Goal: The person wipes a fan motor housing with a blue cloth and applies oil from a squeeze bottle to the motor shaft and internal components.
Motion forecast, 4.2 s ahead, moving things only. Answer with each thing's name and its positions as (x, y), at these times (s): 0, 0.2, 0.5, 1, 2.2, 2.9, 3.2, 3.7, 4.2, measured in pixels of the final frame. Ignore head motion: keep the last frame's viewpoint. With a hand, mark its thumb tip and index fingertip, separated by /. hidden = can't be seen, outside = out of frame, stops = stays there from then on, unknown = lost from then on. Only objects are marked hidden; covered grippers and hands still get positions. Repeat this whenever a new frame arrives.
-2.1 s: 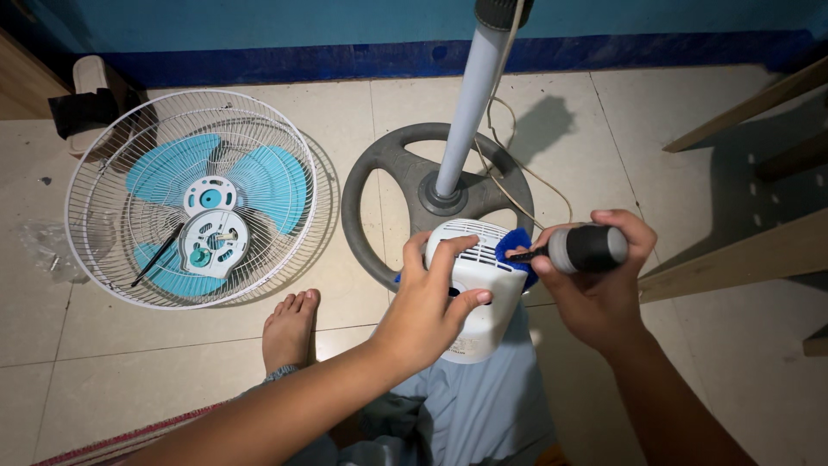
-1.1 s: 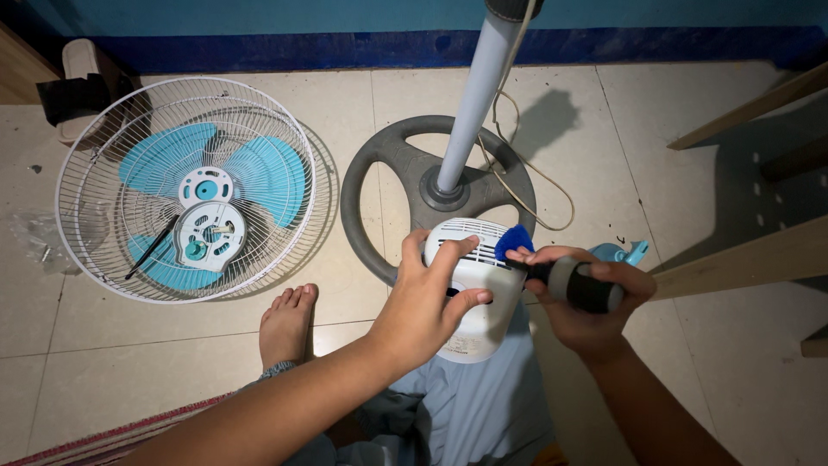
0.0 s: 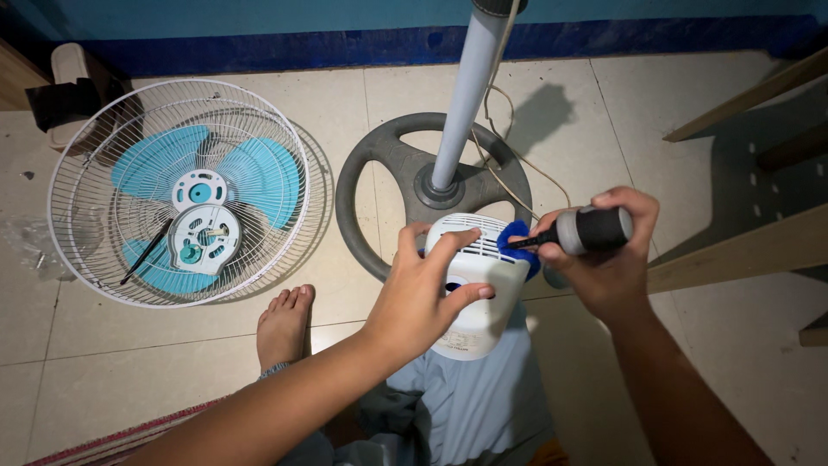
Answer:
white fan motor housing: (476, 281) (476, 280) (479, 281) (469, 278) (465, 258) (462, 244) (450, 245) (459, 263) (467, 269)
blue cloth: (517, 245) (518, 244) (520, 251) (513, 245) (533, 260) (533, 255) (547, 248) (525, 254) (514, 276)
black and grey screwdriver: (578, 232) (577, 225) (568, 220) (597, 204) (575, 209) (584, 214) (636, 190) (572, 210) (523, 232)
left hand: (489, 293)/(472, 232) (492, 293)/(475, 232) (493, 297)/(478, 236) (481, 288)/(469, 230) (497, 305)/(463, 220) (493, 303)/(465, 219) (467, 300)/(399, 197) (479, 315)/(425, 207) (490, 320)/(444, 214)
right hand: (545, 247)/(597, 207) (541, 243)/(589, 194) (535, 238)/(578, 192) (581, 224)/(613, 161) (548, 239)/(555, 186) (553, 242)/(561, 198) (614, 212)/(627, 159) (547, 239)/(550, 193) (505, 257)/(495, 219)

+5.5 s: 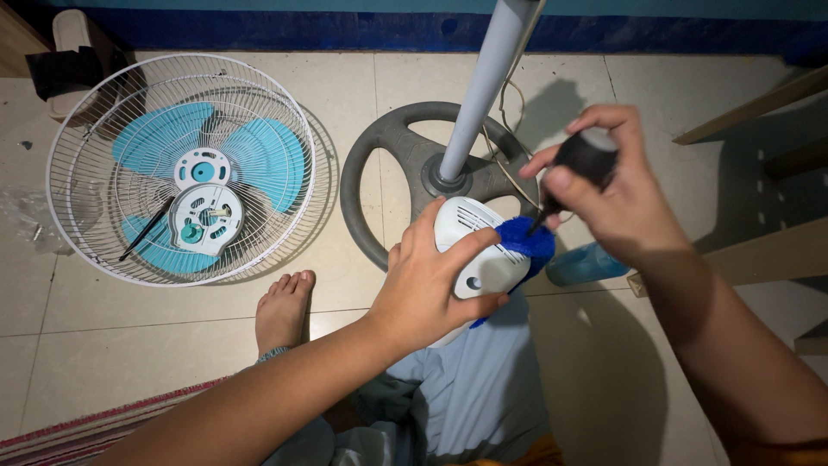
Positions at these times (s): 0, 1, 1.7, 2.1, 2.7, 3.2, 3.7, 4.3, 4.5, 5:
white fan motor housing: (476, 258) (476, 256) (474, 257) (475, 256) (461, 265) (468, 260) (469, 260) (474, 261) (475, 262) (468, 260)
blue cloth: (528, 245) (532, 259) (529, 249) (530, 250) (514, 260) (522, 247) stops
black and grey screwdriver: (573, 175) (529, 195) (547, 186) (539, 188) (527, 190) (535, 173) (532, 179) (496, 194) (493, 192) (515, 169)
left hand: (502, 307)/(498, 234) (502, 301)/(497, 222) (500, 299)/(491, 226) (500, 300)/(491, 226) (491, 290)/(472, 215) (498, 293)/(483, 221) (499, 293)/(485, 222) (499, 300)/(492, 227) (499, 303)/(493, 226) (494, 296)/(487, 226)
right hand: (560, 171)/(584, 126) (503, 222)/(517, 164) (522, 198)/(552, 145) (512, 205)/(534, 153) (498, 230)/(498, 182) (515, 206)/(532, 134) (515, 212)/(527, 141) (498, 225)/(466, 168) (500, 225)/(460, 172) (506, 207)/(496, 134)

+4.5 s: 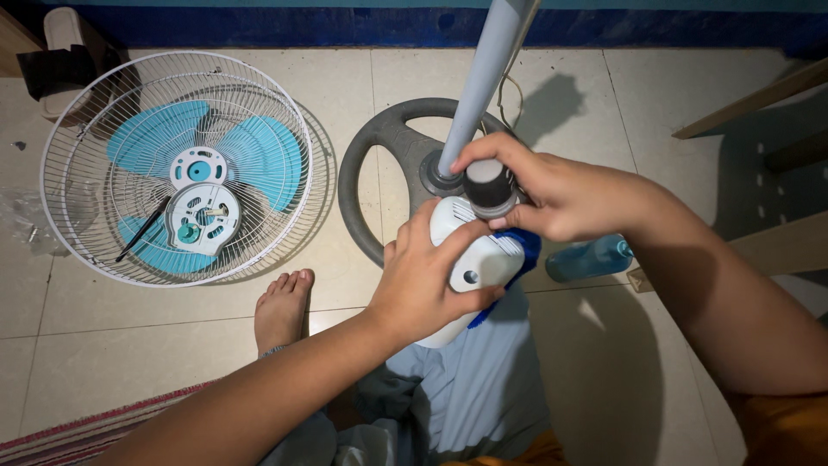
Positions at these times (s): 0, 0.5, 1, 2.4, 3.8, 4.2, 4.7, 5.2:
white fan motor housing: (472, 260) (466, 258) (466, 259) (463, 267) (468, 262) (470, 257) (462, 263) (456, 257)
blue cloth: (527, 250) (521, 249) (524, 252) (520, 264) (507, 240) (520, 221) (534, 242) (512, 234)
black and grey screwdriver: (490, 190) (512, 167) (503, 182) (504, 209) (529, 226) (553, 218) (595, 218) (553, 214)
left hand: (497, 301)/(491, 224) (492, 294)/(484, 224) (491, 296)/(484, 224) (490, 294)/(477, 223) (479, 317)/(460, 231) (473, 327)/(457, 238) (475, 302)/(447, 216) (475, 304)/(460, 217)
right hand: (498, 224)/(457, 170) (503, 205)/(493, 131) (497, 217)/(486, 145) (520, 223)/(476, 195) (474, 214)/(496, 228) (513, 200)/(504, 197) (559, 185)/(553, 179) (510, 226)/(506, 209)

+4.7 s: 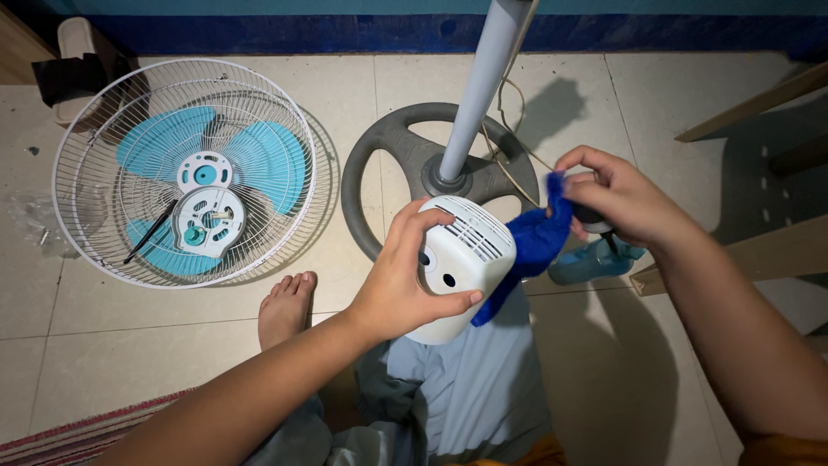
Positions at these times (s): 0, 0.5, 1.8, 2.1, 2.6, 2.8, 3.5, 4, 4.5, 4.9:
blue cloth: (534, 242) (510, 232) (504, 239) (506, 238) (507, 241) (505, 239) (488, 229) (492, 233) (494, 232) (489, 226)
black and grey screwdriver: (594, 217) (551, 213) (534, 220) (569, 187) (548, 207) (551, 209) (529, 239) (538, 239) (541, 236) (530, 251)
left hand: (474, 300)/(447, 215) (474, 302)/(459, 216) (477, 307)/(481, 238) (474, 303)/(476, 235) (475, 302)/(474, 233) (475, 301)/(474, 234) (473, 296)/(464, 215) (472, 300)/(467, 221) stops
right hand: (558, 186)/(553, 180) (508, 225)/(505, 209) (494, 230)/(487, 220) (557, 178)/(550, 152) (550, 203)/(573, 176) (554, 205)/(581, 178) (509, 261)/(556, 238) (521, 259)/(569, 236) (528, 255)/(577, 232) (508, 276)/(552, 254)

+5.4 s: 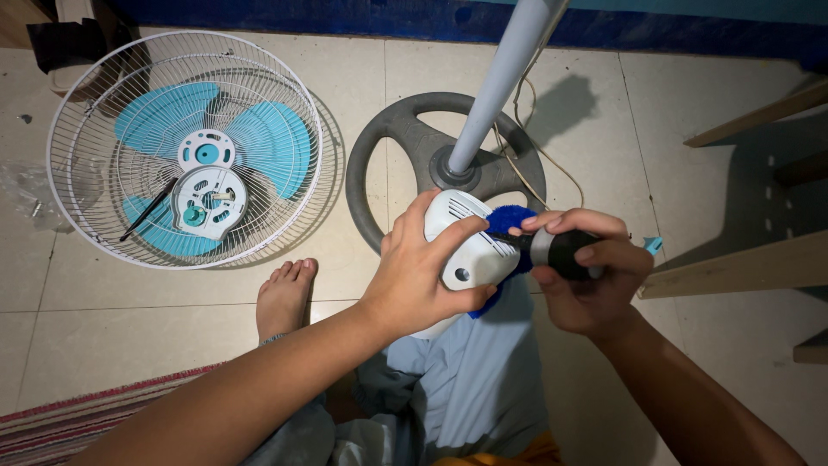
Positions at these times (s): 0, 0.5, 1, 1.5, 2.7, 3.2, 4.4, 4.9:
blue cloth: (511, 229) (510, 223) (504, 225) (516, 232) (522, 242) (533, 242) (527, 241) (521, 242)
black and grey screwdriver: (554, 251) (530, 265) (538, 250) (544, 277) (593, 227) (578, 247) (582, 232) (572, 231)
left hand: (485, 299)/(482, 221) (480, 291)/(474, 218) (480, 299)/(479, 224) (483, 304)/(485, 229) (482, 309)/(488, 234) stops
right hand: (533, 273)/(585, 253) (504, 288)/(546, 282) (510, 268)/(559, 247) (510, 292)/(555, 287) (549, 221)/(553, 206) (535, 234)/(534, 230) (531, 245)/(536, 230) (523, 243)/(534, 236)

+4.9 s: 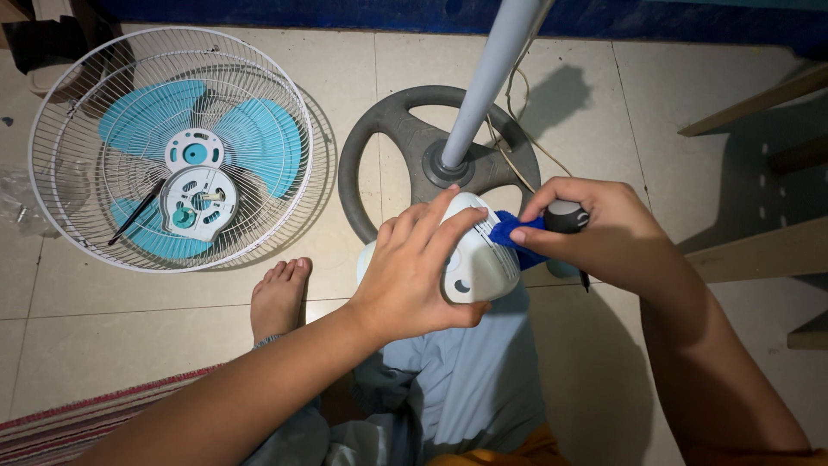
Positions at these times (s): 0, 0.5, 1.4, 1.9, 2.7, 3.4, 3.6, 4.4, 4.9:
blue cloth: (516, 237) (508, 229) (511, 239) (477, 216) (475, 220) (478, 223) (500, 245) (516, 239) (511, 234)
black and grey screwdriver: (568, 225) (561, 210) (541, 188) (518, 240) (514, 251) (517, 239) (538, 216) (587, 190) (569, 190)
left hand: (476, 312)/(481, 212) (473, 303)/(475, 219) (473, 302)/(470, 218) (468, 298)/(446, 195) (469, 297)/(450, 200) (468, 297)/(451, 202) (470, 307)/(455, 207) (480, 312)/(457, 209) (484, 316)/(479, 221)
right hand: (518, 238)/(529, 231) (519, 235)/(523, 186) (538, 201)/(542, 159) (493, 269)/(515, 219) (491, 276)/(504, 232) (496, 269)/(513, 213) (528, 245)/(538, 192) (604, 199)/(601, 159) (582, 199)/(582, 158)

